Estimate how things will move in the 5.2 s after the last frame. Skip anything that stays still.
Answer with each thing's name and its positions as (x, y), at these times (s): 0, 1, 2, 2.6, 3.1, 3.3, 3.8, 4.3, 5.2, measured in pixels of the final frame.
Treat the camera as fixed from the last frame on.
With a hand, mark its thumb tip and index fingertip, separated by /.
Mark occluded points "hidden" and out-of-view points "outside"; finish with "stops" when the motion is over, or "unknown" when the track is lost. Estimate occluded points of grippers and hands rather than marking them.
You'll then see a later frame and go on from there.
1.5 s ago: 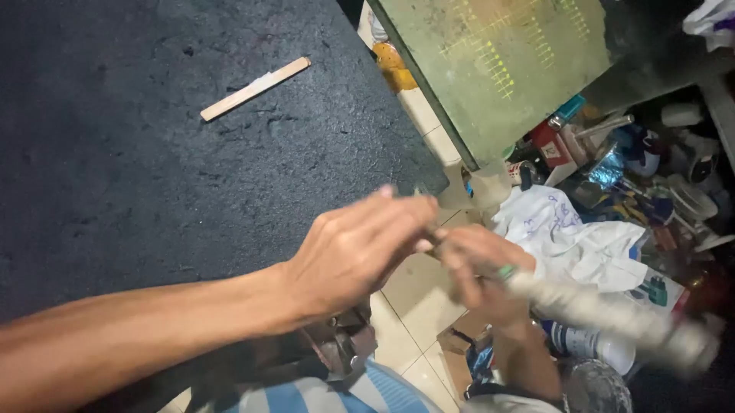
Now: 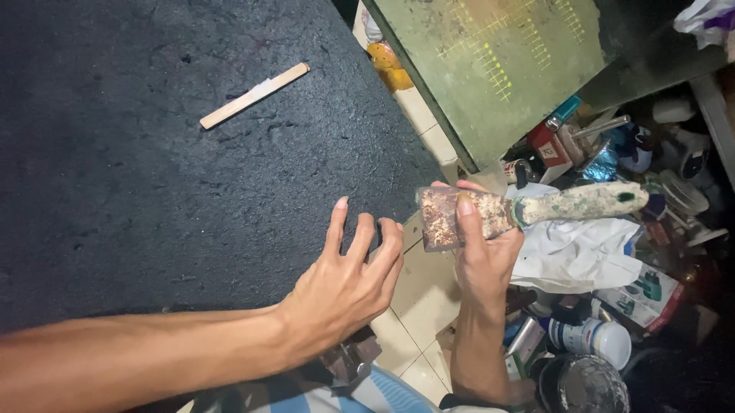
paint-crusted putty knife with green and white handle: (526, 211) (527, 210) (523, 218) (519, 224) (534, 220) (526, 220) (519, 221) (491, 329) (438, 341)
left hand: (381, 257)/(391, 229) (378, 257)/(388, 234) (383, 258)/(389, 232) (381, 257)/(391, 229) (381, 254)/(390, 229) (379, 251)/(383, 237) (361, 291)/(385, 236) (324, 281)/(350, 238) (327, 279)/(337, 202)
right hand: (462, 199)/(457, 188) (464, 194)/(459, 183) (460, 200)/(455, 187) (456, 203)/(449, 192) (471, 204)/(470, 190) (464, 202)/(461, 192) (457, 203)/(449, 194) (433, 283)/(432, 259) (385, 300)/(368, 289)

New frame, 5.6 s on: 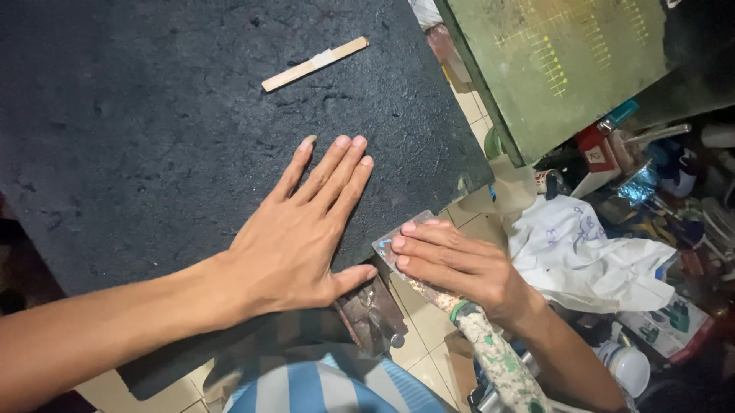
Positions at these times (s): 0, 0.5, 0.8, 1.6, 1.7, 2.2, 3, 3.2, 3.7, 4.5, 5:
paint-crusted putty knife with green and white handle: (466, 314) (489, 310) (476, 310) (478, 309) (476, 309) (459, 309) (485, 317) (482, 310) (473, 305) (470, 297) (460, 297)
left hand: (376, 271)/(372, 158) (367, 273)/(370, 158) (368, 268)/(370, 158) (375, 275)/(359, 150) (375, 274)/(359, 150) (380, 270)/(361, 148) (410, 284)/(415, 270) (414, 287)/(410, 274) (406, 282)/(395, 277) (402, 273)/(393, 275) (400, 267)/(385, 275)
right hand: (421, 273)/(400, 257) (426, 278)/(414, 250) (421, 273)/(402, 253) (423, 275)/(406, 248) (421, 272)/(404, 251) (413, 273)/(390, 257) (432, 274)/(416, 261) (443, 277)/(414, 258) (438, 267)/(406, 250) (440, 262)/(406, 243) (426, 254)/(398, 237)

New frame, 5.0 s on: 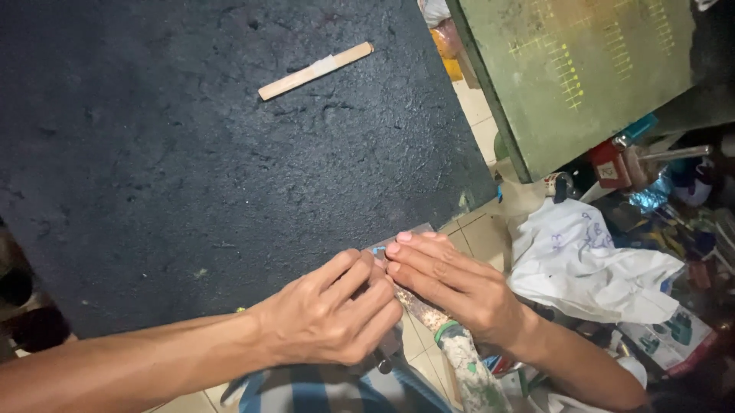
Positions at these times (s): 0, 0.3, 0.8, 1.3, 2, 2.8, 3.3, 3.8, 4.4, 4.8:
paint-crusted putty knife with green and white handle: (450, 334) (452, 333) (453, 335) (465, 344) (469, 345) (467, 328) (472, 330) (468, 329) (462, 328) (474, 325)
left hand: (389, 300)/(375, 302) (390, 299)/(378, 303) (392, 303)/(378, 302) (405, 306)/(391, 304) (406, 309)/(394, 306) (397, 307)/(384, 306) (400, 305)/(389, 305) (400, 297)/(385, 305) (399, 290)/(380, 303) (397, 284)/(389, 289)
right hand: (418, 284)/(391, 263) (431, 297)/(398, 269) (421, 285)/(393, 263) (438, 292)/(419, 270) (446, 286)/(426, 264) (433, 270)/(418, 252) (439, 276)/(422, 255) (432, 273)/(416, 254) (434, 269)/(415, 248) (434, 269)/(422, 243)

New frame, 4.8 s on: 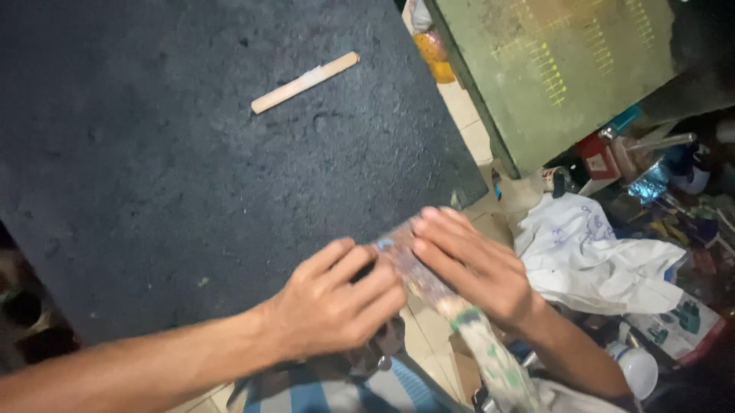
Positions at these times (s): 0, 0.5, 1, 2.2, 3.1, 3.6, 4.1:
paint-crusted putty knife with green and white handle: (469, 320) (606, 317) (576, 237) (573, 220) (576, 226) (579, 224) (571, 232)
left hand: (393, 283)/(386, 288) (388, 263)/(406, 243) (423, 272)/(452, 207) (407, 259)/(448, 205) (407, 259)/(447, 205) (412, 257)/(449, 205) (405, 262)/(448, 205)
right hand: (429, 268)/(417, 244) (519, 276)/(526, 255) (511, 219)/(506, 206) (508, 204)/(486, 203) (505, 206)/(484, 200) (513, 202)/(487, 200) (501, 208)/(479, 200)

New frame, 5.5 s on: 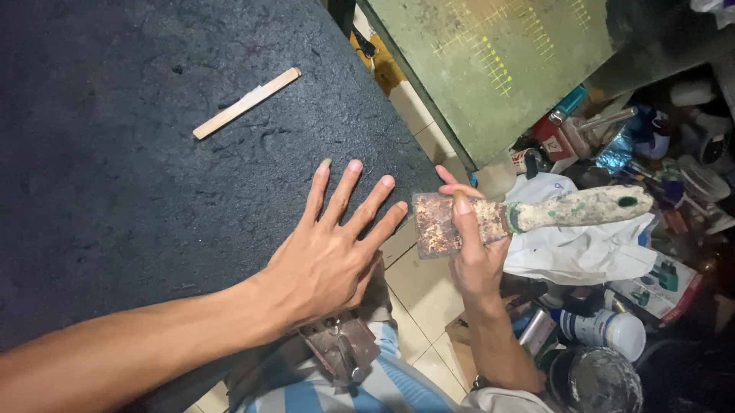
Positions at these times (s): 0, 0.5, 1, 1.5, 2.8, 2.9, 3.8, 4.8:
paint-crusted putty knife with green and white handle: (521, 217) (524, 219) (517, 226) (524, 226) (518, 237) stops

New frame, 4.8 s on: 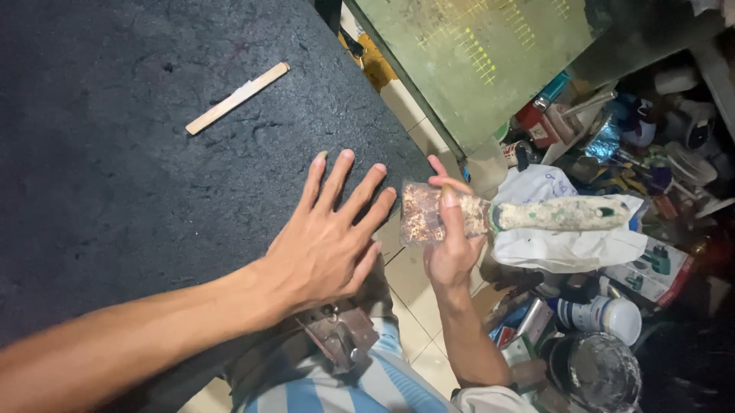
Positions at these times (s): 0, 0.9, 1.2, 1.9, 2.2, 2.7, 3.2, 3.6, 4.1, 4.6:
paint-crusted putty knife with green and white handle: (506, 217) (514, 215) (510, 215) (501, 274) (510, 261) (492, 246) (495, 244) (494, 235) (489, 234) (489, 232)
left hand: (380, 249)/(392, 192) (378, 253)/(382, 204) (377, 248)/(366, 202) (462, 254)/(459, 248) (462, 312)/(459, 295) (432, 249)/(446, 239) (441, 235)/(440, 230) (446, 227)/(445, 227) (443, 234)/(439, 225) (439, 232)/(439, 226)
right hand: (448, 196)/(429, 188) (460, 194)/(446, 186) (452, 191)/(435, 186) (452, 258)/(436, 235) (454, 230)/(437, 223) (458, 227)/(428, 217) (446, 216)/(427, 205) (446, 217)/(429, 204) (442, 216)/(421, 204) (438, 210)/(419, 200)

